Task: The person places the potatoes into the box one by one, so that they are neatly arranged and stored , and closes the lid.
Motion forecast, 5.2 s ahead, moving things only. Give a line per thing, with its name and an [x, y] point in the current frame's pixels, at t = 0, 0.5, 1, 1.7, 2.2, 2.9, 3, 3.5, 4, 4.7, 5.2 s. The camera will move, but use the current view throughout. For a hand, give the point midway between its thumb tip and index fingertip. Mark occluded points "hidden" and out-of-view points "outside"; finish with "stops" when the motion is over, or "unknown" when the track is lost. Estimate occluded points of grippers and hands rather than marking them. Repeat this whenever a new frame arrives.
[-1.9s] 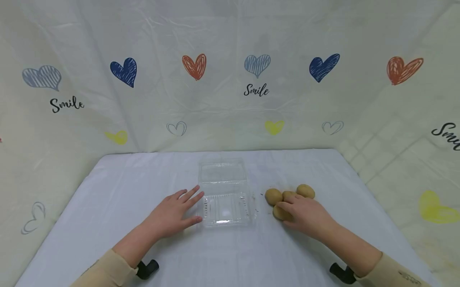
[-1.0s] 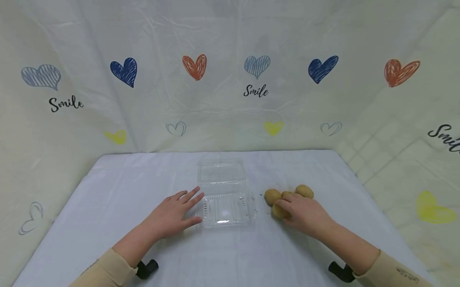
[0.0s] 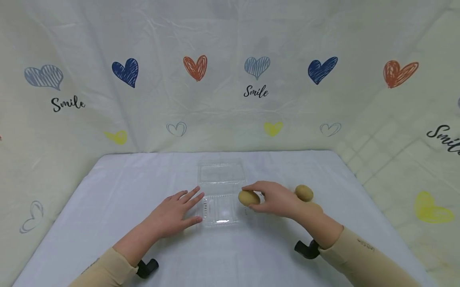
oval potato: [249, 199] [230, 207] [227, 213] [220, 214] [213, 214] stops
right hand: [253, 199] [233, 207] [230, 213] [226, 214] [219, 214] [230, 201] [235, 198] [273, 189] [277, 197] [276, 199] [270, 190]

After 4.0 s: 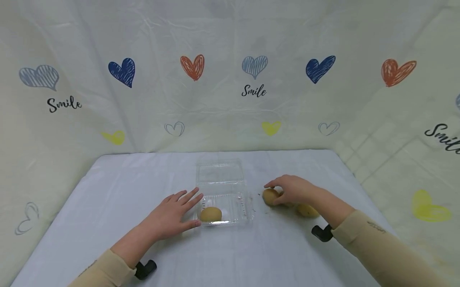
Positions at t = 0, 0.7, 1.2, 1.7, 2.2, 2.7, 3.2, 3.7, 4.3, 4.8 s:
small round potato: [271, 197] [270, 197] [265, 189] [240, 192] [226, 201] [225, 202] [221, 199] [211, 199] stops
right hand: [275, 197] [275, 198] [268, 190] [244, 194] [229, 203] [231, 202] [227, 199] [218, 200] [216, 197] [222, 193]

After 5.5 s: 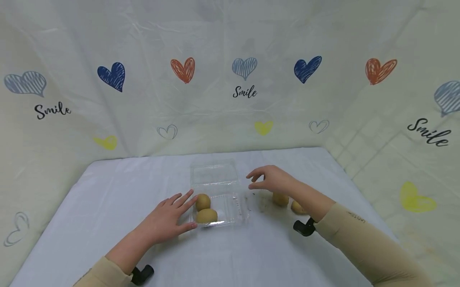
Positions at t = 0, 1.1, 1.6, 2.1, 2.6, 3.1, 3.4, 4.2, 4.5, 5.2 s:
round brownish potato: [280, 199] [281, 197] [280, 197] [277, 192] [265, 185] [240, 185] [230, 189] [223, 201] [223, 201] [218, 199]
right hand: [254, 185] [284, 196] [282, 197] [279, 193] [268, 187] [243, 188] [234, 192] [227, 203] [228, 204] [224, 201]

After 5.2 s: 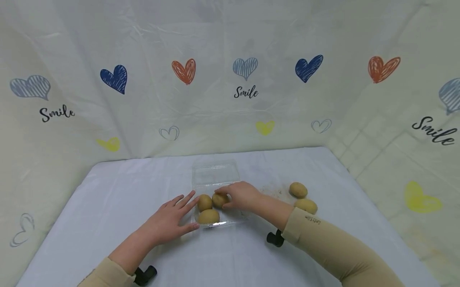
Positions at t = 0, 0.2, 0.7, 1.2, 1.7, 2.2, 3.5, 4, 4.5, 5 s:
large oval potato: [306, 206] [306, 206] [306, 206] [306, 206] [306, 206] [306, 206] [301, 205] [293, 200] [269, 195] [245, 194]
right hand: [226, 202] [226, 200] [229, 199] [248, 191] [281, 196] [305, 202] [306, 207] [297, 203] [272, 197] [248, 198]

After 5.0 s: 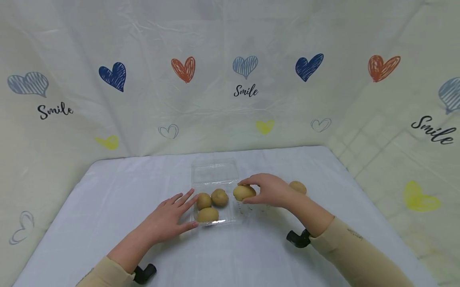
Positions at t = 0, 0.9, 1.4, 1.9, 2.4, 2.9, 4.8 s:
large oval potato: [244, 193] [231, 210] stops
right hand: [247, 196] [238, 212] [236, 212] [238, 207] [245, 198] [264, 191] [299, 189]

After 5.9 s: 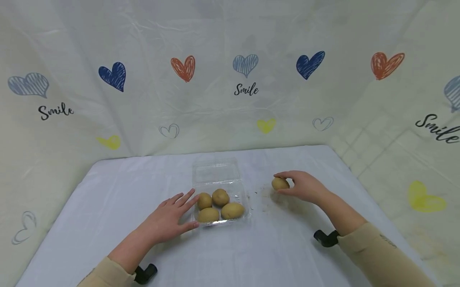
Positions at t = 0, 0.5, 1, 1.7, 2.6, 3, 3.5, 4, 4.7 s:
small oval potato: [280, 184] [256, 183] [238, 187] [234, 194] stops
right hand: [283, 186] [258, 184] [241, 189] [239, 197] [241, 193] [245, 188] [248, 183] [249, 181] [245, 180]

